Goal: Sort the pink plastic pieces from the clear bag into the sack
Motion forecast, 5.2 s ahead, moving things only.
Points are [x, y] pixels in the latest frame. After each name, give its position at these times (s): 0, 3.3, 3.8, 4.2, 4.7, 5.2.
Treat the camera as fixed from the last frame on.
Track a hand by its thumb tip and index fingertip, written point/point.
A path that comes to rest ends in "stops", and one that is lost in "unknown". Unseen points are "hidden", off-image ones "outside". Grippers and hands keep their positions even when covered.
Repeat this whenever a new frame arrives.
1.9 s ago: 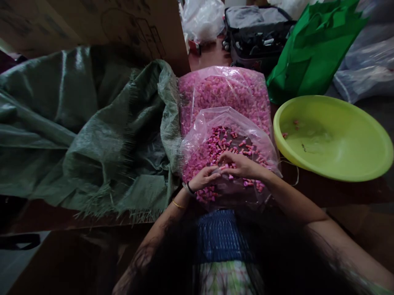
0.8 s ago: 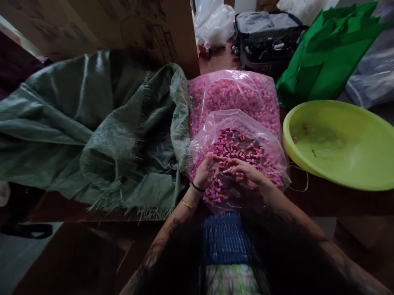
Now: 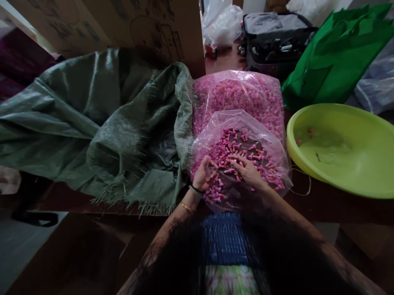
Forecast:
small clear plastic pack for pink pieces: hidden hidden hidden hidden [181, 155] [219, 164]
right hand: [231, 162]/[229, 160] [237, 183]/[236, 168] [229, 198]/[226, 193] [232, 190]/[227, 187] [226, 172]/[222, 172] [227, 164]/[225, 158]

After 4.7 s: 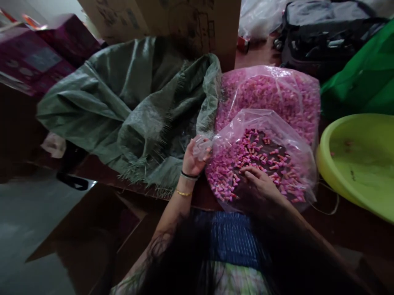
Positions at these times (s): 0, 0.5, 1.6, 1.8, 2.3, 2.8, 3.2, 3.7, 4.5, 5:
small clear plastic pack for pink pieces: [202, 148] [240, 163] [244, 158] [253, 160] [250, 160] [250, 166] [233, 161] [236, 165] [243, 171] [244, 170]
left hand: [192, 139]/[203, 137] [236, 152]/[242, 152] [247, 158]/[249, 149] [250, 156]/[255, 146] [253, 155]/[259, 152] [258, 162]/[261, 156] [238, 161]/[240, 146] [242, 171]/[243, 156] [251, 175]/[255, 169] [248, 176]/[254, 173]
right hand: [246, 173]/[240, 171] [249, 165]/[247, 158] [277, 161]/[271, 155] [252, 156]/[250, 149] [252, 161]/[251, 150] [250, 159]/[246, 154] [255, 170]/[252, 166] [259, 157]/[258, 155] [249, 180]/[244, 172] [249, 172]/[242, 161]

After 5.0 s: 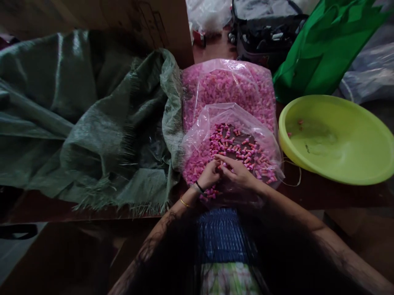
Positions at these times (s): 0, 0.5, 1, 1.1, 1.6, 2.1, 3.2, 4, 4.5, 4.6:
small clear plastic pack for pink pieces: [219, 166] [214, 162] [215, 163] [215, 164] [212, 153] [214, 160] [211, 166] [168, 168] outside hidden
left hand: [224, 170]/[229, 166] [220, 165]/[225, 155] [220, 167]/[223, 155] [219, 167]/[224, 156] [218, 163]/[221, 147] [222, 169]/[221, 154] [215, 168]/[219, 157] [158, 160]/[175, 156] [5, 290]/outside [38, 259]/[32, 266]
right hand: [222, 167]/[214, 157] [232, 153]/[231, 148] [224, 165]/[216, 162] [223, 169]/[215, 164] [237, 147]/[236, 144] [218, 152]/[216, 151] [211, 172]/[206, 170] [216, 178]/[210, 175] [226, 167]/[222, 162] [225, 168]/[221, 163]

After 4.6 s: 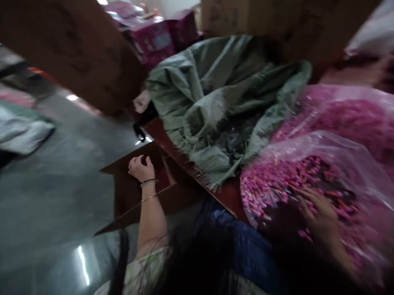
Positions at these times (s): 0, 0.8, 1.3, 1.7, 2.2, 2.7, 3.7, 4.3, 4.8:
small clear plastic pack for pink pieces: hidden [289, 186] [287, 178] [287, 179] [297, 185] [300, 186] [289, 196] [278, 180] [281, 190]
left hand: [153, 154]/[151, 155] [286, 194]/[293, 193] [288, 185]/[293, 183] [296, 188]/[294, 179] [300, 194]/[295, 185] [307, 197]/[302, 185] [290, 213]/[293, 202] [284, 196]/[286, 185] [282, 198]/[288, 192]
right hand: [298, 198]/[294, 190] [314, 201]/[307, 194] [304, 181]/[300, 169] [330, 184]/[326, 180] [308, 196]/[305, 184] [312, 198]/[309, 185] [296, 210]/[289, 199] [296, 201]/[287, 191] [283, 196]/[280, 188]

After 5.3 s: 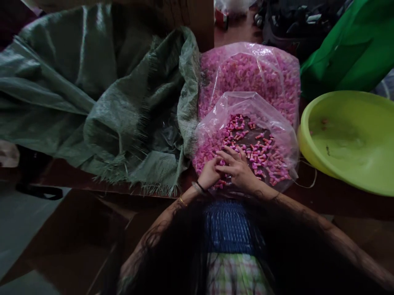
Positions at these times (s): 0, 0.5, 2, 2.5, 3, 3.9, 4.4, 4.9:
small clear plastic pack for pink pieces: hidden hidden hidden hidden [157, 124] [220, 147] [221, 149] [226, 152]
left hand: [228, 172]/[228, 167] [87, 223]/[84, 229] [184, 100]/[181, 96] [160, 111]/[154, 104] [153, 119]/[156, 113] [217, 131]/[224, 141] [220, 138]/[225, 144] [226, 143]/[227, 146]
right hand: [219, 175]/[213, 170] [234, 167]/[232, 153] [236, 156]/[232, 153] [238, 156]/[234, 151] [241, 158]/[238, 152] [226, 156]/[221, 153] [238, 145]/[237, 145] [222, 159]/[224, 156]

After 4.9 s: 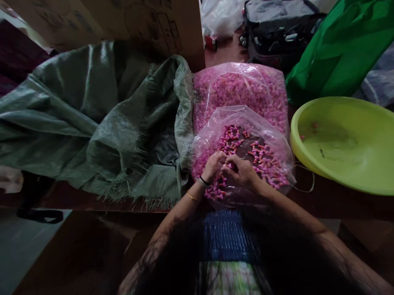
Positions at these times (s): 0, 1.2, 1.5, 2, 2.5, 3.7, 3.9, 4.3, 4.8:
small clear plastic pack for pink pieces: [223, 162] [226, 167] [224, 171] [221, 171] [225, 164] [226, 174] [227, 173] [225, 172] [218, 162]
left hand: [223, 154]/[224, 156] [222, 150]/[233, 155] [226, 165]/[229, 166] [222, 159]/[222, 163] unknown
right hand: [220, 170]/[222, 166] [225, 172]/[223, 162] [233, 165]/[227, 161] [243, 154]/[239, 153] [230, 168]/[225, 166] [229, 174]/[223, 170] [231, 176]/[226, 171] [232, 177]/[223, 173] [234, 168]/[228, 159]

